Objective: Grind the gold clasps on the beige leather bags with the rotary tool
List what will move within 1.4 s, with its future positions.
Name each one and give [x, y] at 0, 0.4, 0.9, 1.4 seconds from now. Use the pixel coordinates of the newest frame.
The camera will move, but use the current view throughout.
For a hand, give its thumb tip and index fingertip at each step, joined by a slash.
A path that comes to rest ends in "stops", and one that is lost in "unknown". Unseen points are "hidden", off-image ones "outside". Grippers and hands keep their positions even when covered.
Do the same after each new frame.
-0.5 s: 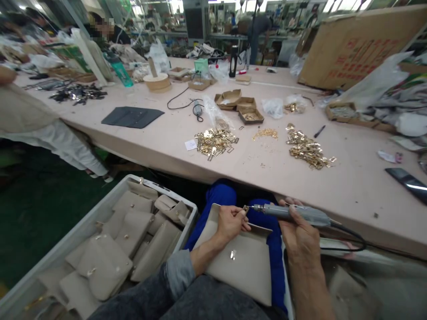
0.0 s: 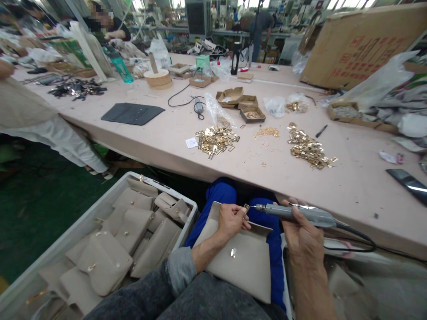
right hand: [294, 207]/[300, 202] [294, 207]/[301, 202] [294, 208]/[302, 202] [280, 205]/[288, 195]

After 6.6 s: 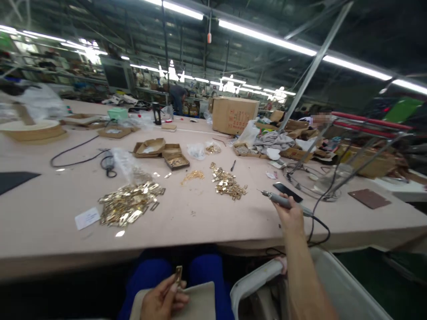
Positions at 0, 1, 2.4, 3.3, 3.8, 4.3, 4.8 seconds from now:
grey corded rotary tool: [287, 204] [220, 267] [211, 277] [186, 280] [171, 280] [180, 276] [219, 276]
right hand: [289, 197]/[291, 197] [213, 259]/[219, 251] [198, 271]/[211, 256] [156, 291]/[167, 292] [138, 312]/[157, 299] [152, 289]/[165, 291] [208, 268]/[213, 271]

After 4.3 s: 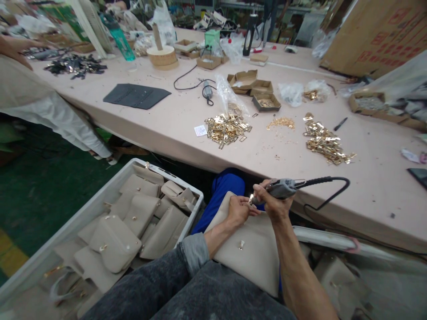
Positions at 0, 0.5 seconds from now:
grey corded rotary tool: [279, 189] [330, 206]
right hand: [255, 186]/[262, 192] [318, 195]/[320, 200]

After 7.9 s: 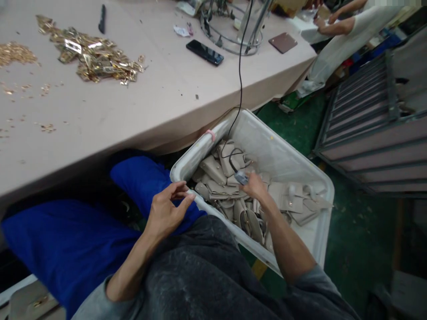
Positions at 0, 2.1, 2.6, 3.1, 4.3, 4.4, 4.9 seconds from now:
grey corded rotary tool: [243, 179] [149, 93] [155, 99] stops
beige leather bag with handle: hidden hidden hidden outside [82, 296] [122, 259] [83, 313]
right hand: [239, 187]/[242, 182] [145, 75]/[154, 75] unknown

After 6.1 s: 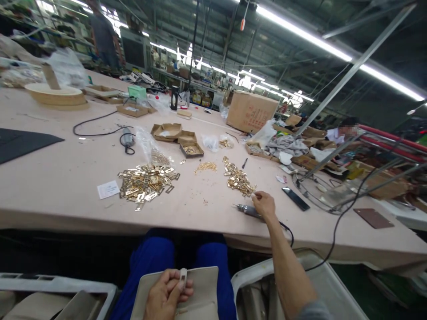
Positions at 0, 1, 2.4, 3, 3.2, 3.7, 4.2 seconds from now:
beige leather bag with handle: [190, 298] outside outside outside outside outside outside
small gold clasp plate: [254, 194] [223, 215] [178, 301] [179, 303] [178, 299] [186, 303] [186, 294]
left hand: [187, 274]/[183, 280] [185, 281]/[182, 285] [183, 306]/[187, 297] [185, 307]/[187, 301] [186, 303]/[184, 304] [188, 298]/[186, 295] [183, 298]/[191, 294]
right hand: [253, 196]/[254, 195] [224, 217]/[228, 211] [182, 292]/[176, 292] [181, 295]/[178, 295] [182, 295]/[177, 296] [190, 299]/[179, 297] [189, 299]/[183, 308]

